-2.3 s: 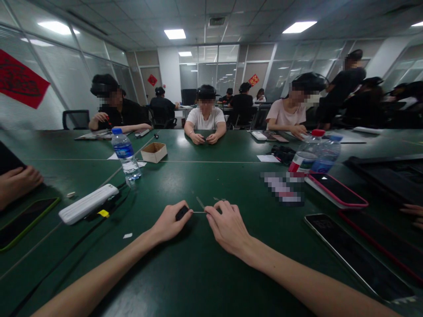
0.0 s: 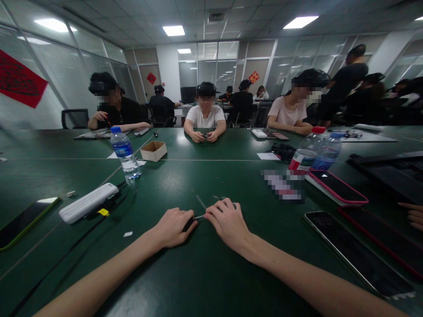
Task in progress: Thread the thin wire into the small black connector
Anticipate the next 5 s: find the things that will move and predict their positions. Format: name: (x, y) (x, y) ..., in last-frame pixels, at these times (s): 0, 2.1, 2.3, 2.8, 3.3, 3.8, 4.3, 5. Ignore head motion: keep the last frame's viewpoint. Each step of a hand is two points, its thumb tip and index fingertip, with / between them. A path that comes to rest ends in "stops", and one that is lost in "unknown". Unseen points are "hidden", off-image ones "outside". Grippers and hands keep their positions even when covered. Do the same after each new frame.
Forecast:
small black rectangular connector: (188, 225) (186, 225) (185, 225) (186, 225) (187, 224) (189, 223) (190, 216) (193, 223)
thin metal wire tool with black handle: (205, 216) hidden hidden hidden (217, 219) (212, 209) stops

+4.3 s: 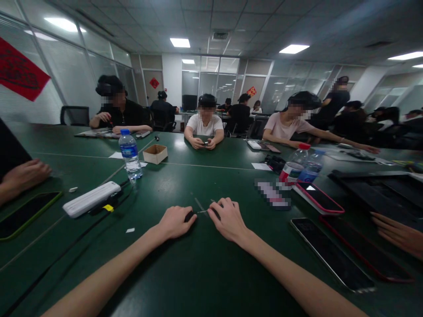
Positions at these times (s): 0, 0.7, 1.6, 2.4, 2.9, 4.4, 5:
right hand: (211, 209)/(211, 209) (212, 212)/(210, 210) (210, 213)/(209, 213) (210, 213)/(209, 213) (210, 214)/(210, 212) (210, 213)/(208, 212) (209, 220)/(209, 213)

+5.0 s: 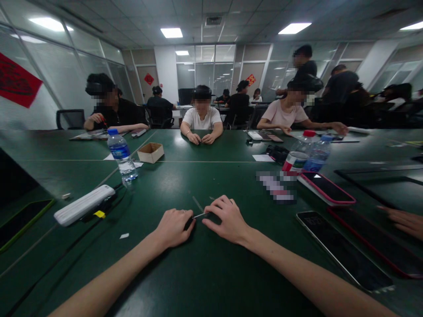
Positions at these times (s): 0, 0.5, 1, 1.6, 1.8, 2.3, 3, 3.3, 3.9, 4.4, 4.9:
thin metal wire tool with black handle: (207, 213) (207, 213) (203, 240) (208, 211) stops
left hand: (194, 220)/(190, 222) (195, 220)/(191, 222) (194, 217)/(189, 219) (194, 218)/(189, 220) (194, 218)/(190, 220) (193, 222)/(190, 223) (193, 221)/(194, 214) (193, 221)/(193, 211) (196, 221)/(192, 213) stops
right hand: (206, 220)/(206, 212) (207, 220)/(207, 213) (205, 235)/(204, 233) (209, 212)/(208, 210) stops

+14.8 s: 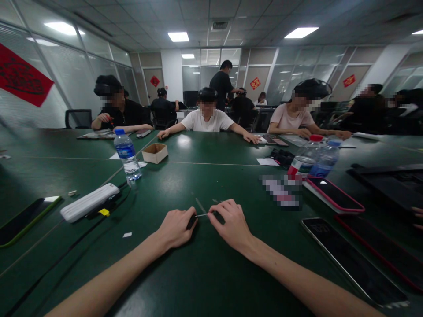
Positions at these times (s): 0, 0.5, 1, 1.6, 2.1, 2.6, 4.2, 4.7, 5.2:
small black rectangular connector: (191, 222) (191, 224) (190, 225) (191, 222) (191, 223) (191, 224) hidden hidden (155, 237)
thin metal wire tool with black handle: (211, 213) (210, 215) (210, 215) (205, 233) (210, 215) (210, 215) (204, 232) (205, 232) (210, 230)
left hand: (197, 219)/(194, 219) (200, 221)/(193, 221) (198, 221)/(193, 222) (197, 220)/(193, 222) (199, 220)/(193, 221) (198, 220)/(193, 222) (113, 175)/(127, 176) unknown
right hand: (211, 213)/(211, 212) (211, 214)/(209, 214) (210, 216)/(210, 214) (205, 232)/(206, 226) (209, 215)/(212, 215) (209, 216)/(210, 215) (203, 235)/(203, 230) stops

